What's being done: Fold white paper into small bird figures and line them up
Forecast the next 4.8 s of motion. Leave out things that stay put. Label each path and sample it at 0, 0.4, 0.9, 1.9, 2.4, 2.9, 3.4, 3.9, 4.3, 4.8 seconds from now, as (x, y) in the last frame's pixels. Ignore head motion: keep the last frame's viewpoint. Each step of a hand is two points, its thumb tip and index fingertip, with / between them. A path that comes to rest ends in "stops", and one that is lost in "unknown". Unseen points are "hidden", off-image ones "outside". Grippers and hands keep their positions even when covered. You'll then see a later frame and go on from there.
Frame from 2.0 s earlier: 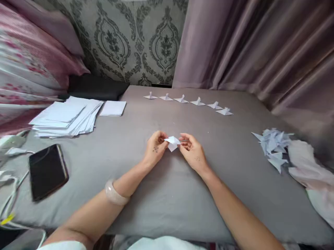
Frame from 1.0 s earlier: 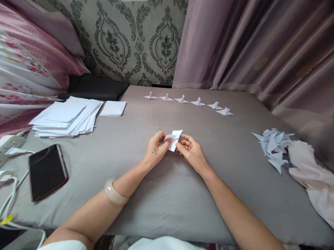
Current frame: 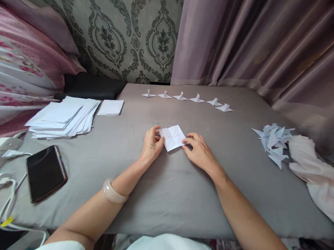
small folded white origami paper: (173, 138) (175, 135) (175, 134) (179, 135) (179, 135) (177, 132) (174, 135) (174, 134) stops
left hand: (164, 137)/(161, 129) (178, 148)/(171, 142) (168, 143)/(172, 139) (178, 147)/(181, 146) (180, 150)/(185, 145) (170, 138)/(172, 127) (168, 144)/(171, 142) (174, 141)/(168, 145) (171, 138)/(168, 142) (172, 142)/(172, 141)
right hand: (185, 146)/(182, 144) (185, 141)/(184, 143) (186, 141)/(181, 142) (191, 151)/(183, 149) (193, 141)/(190, 142) (186, 139)/(183, 136) (186, 142)/(183, 143) (185, 141)/(183, 141) (185, 144)/(179, 142) (183, 146)/(176, 143)

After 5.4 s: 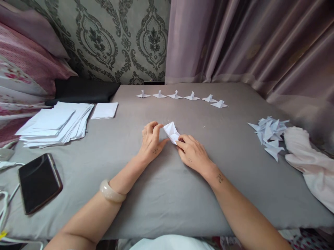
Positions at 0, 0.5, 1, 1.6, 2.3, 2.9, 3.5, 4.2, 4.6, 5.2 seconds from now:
small folded white origami paper: (172, 133) (173, 132) (173, 132) (172, 133) (170, 137) (170, 136) (175, 137) (178, 137) (177, 136) (173, 145)
left hand: (167, 138)/(164, 127) (171, 140)/(172, 131) (173, 145)/(175, 144) (167, 138)/(169, 127) (169, 146)/(166, 148) (158, 143)/(168, 137) (172, 145)/(174, 143) (172, 151)/(179, 148) (171, 150)/(177, 148) (169, 145)/(175, 138)
right hand: (180, 146)/(174, 146) (177, 140)/(177, 143) (183, 139)/(182, 141) (179, 140)/(180, 141) (182, 146)/(181, 148) (183, 147)/(176, 148) (184, 151)/(177, 150) (187, 152)/(180, 153) (185, 145)/(186, 144) (179, 146)/(178, 149)

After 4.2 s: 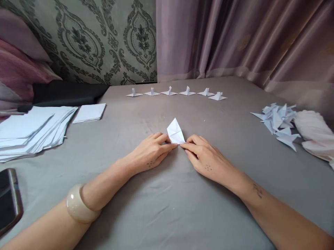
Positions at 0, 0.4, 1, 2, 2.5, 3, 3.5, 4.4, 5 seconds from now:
small folded white origami paper: (176, 133) (175, 132) (171, 142) (175, 147) (176, 153) (165, 134) (172, 135) (175, 138) (175, 146)
left hand: (170, 150)/(179, 146) (168, 149)/(177, 147) (166, 143)/(172, 133) (172, 149)/(174, 142) (173, 144)/(172, 147) (155, 126)/(156, 131) (167, 136)/(163, 124) (174, 141)/(173, 137) (176, 147)/(174, 146)
right hand: (189, 150)/(181, 152) (185, 142)/(187, 141) (178, 143)/(178, 146) (180, 147)/(178, 141) (185, 140)/(180, 129) (175, 145)/(182, 142) (181, 139)/(180, 133) (181, 141)/(181, 138) (177, 146)/(179, 145)

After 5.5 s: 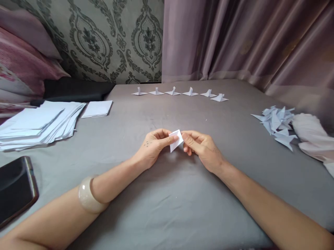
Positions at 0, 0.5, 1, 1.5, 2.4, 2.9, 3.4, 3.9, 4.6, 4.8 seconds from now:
small folded white origami paper: (176, 140) (175, 142) (178, 141) (179, 141) (183, 150) (182, 146) (179, 146) (182, 140) (180, 133) (180, 132)
left hand: (179, 137)/(173, 138) (179, 139)/(176, 135) (178, 136)/(176, 139) (179, 136)/(177, 141) (184, 148)/(179, 151) (183, 146)/(176, 150) (181, 150)/(173, 154) (185, 145)/(183, 150) (179, 137)/(176, 141) (181, 138)/(178, 141)
right hand: (181, 135)/(177, 138) (179, 140)/(178, 139) (181, 138)/(181, 138) (182, 139)/(180, 142) (183, 144)/(187, 153) (184, 145)/(184, 151) (187, 148)/(185, 153) (187, 137)/(187, 141) (180, 140)/(183, 144) (182, 139)/(184, 144)

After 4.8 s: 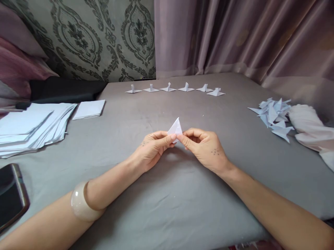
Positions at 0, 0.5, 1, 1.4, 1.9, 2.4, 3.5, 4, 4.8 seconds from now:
small folded white origami paper: (176, 130) (179, 133) (184, 137) (183, 140) (180, 142) (182, 135) (176, 129) (169, 129) (172, 128)
left hand: (177, 136)/(174, 139) (179, 139)/(179, 139) (179, 141)/(182, 144) (181, 138)/(184, 146) (179, 141)/(179, 150) (179, 138)/(180, 139) (174, 133)/(171, 135) (164, 130)/(166, 131) (167, 131)/(167, 132)
right hand: (178, 136)/(180, 142) (179, 137)/(177, 135) (181, 139)/(178, 137) (185, 131)/(187, 146) (180, 147)/(176, 136) (185, 134)/(181, 137) (177, 136)/(177, 133) (173, 130)/(172, 128) (173, 132)/(172, 122)

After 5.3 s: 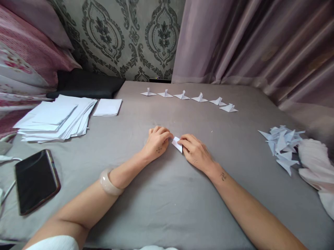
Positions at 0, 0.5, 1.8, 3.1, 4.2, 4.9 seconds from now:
left hand: (167, 137)/(173, 138) (176, 149)/(175, 143) (169, 143)/(171, 141) (174, 141)/(170, 143) (174, 141)/(173, 141) (179, 139)/(178, 140)
right hand: (186, 145)/(177, 144) (185, 147)/(178, 140) (183, 144)/(180, 144) (181, 140)/(182, 142) (189, 140)/(180, 137) (180, 141)/(181, 131)

